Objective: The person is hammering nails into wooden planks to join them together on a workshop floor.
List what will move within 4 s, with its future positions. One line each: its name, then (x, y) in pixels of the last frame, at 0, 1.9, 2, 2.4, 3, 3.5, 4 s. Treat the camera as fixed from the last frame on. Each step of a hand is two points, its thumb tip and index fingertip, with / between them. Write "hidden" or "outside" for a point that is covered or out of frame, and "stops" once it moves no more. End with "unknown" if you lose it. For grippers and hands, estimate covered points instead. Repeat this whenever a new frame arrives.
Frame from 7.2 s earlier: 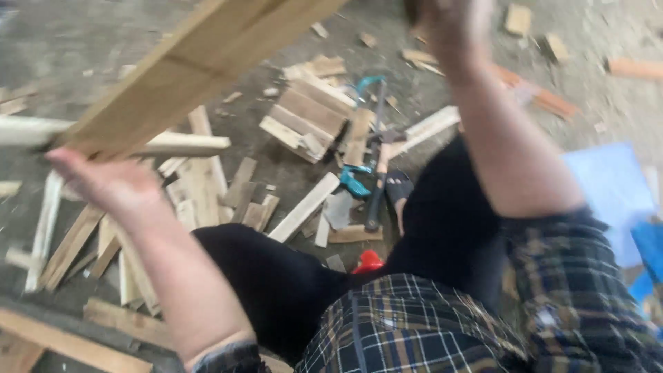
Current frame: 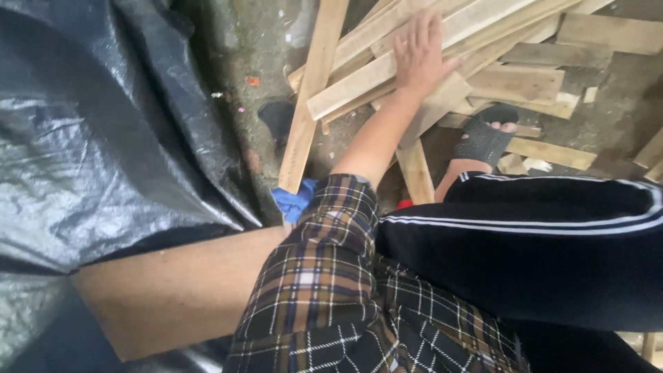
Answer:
bundle of pale wooden slats: (414, 54) hidden outside outside outside outside outside

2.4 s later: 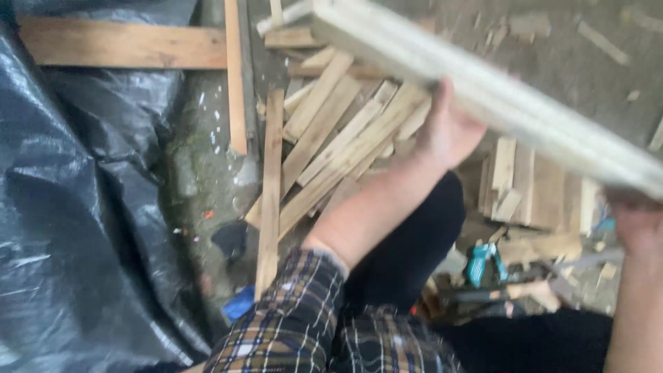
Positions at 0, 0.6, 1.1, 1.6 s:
bundle of pale wooden slats: (487, 93) (498, 91) (540, 118) (486, 119)
left hand: (446, 78)/(494, 63) (461, 83)/(520, 70) (419, 66)/(456, 60) (395, 79)/(424, 63)
right hand: outside/(651, 160) outside outside (633, 202)/(648, 166)

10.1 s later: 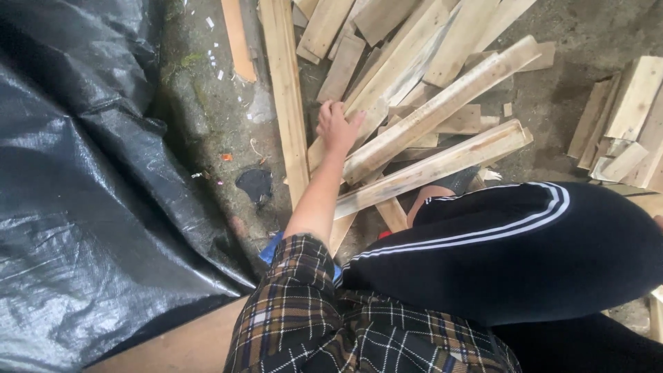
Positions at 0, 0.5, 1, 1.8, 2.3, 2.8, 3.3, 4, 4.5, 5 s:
narrow pale wooden slat: (392, 70) (393, 66) (388, 60) (421, 68) (506, 75) (506, 75) (435, 66) (393, 76) (457, 90) (457, 99)
left hand: (364, 113)/(342, 104) (350, 115)/(344, 111) (356, 123)/(340, 110) (356, 123)/(352, 133) (419, 91)/(418, 81) outside (408, 148)/(403, 123) (389, 148)/(372, 129) (405, 155)/(392, 117) (397, 137)/(387, 124)

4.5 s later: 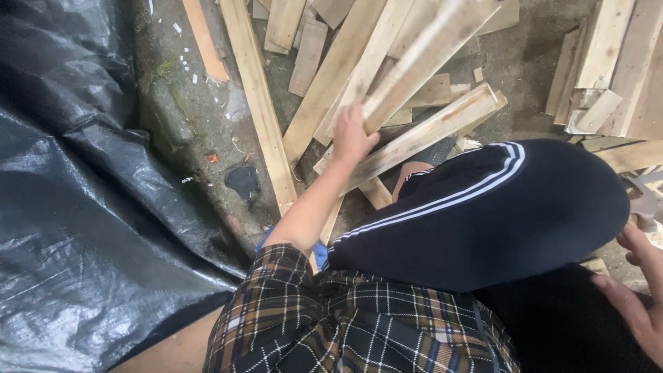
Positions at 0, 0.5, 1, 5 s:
narrow pale wooden slat: (420, 60) (423, 69) (427, 63) (405, 70)
left hand: (378, 133)/(359, 96) (368, 116)/(357, 104) (373, 119)/(371, 114) outside

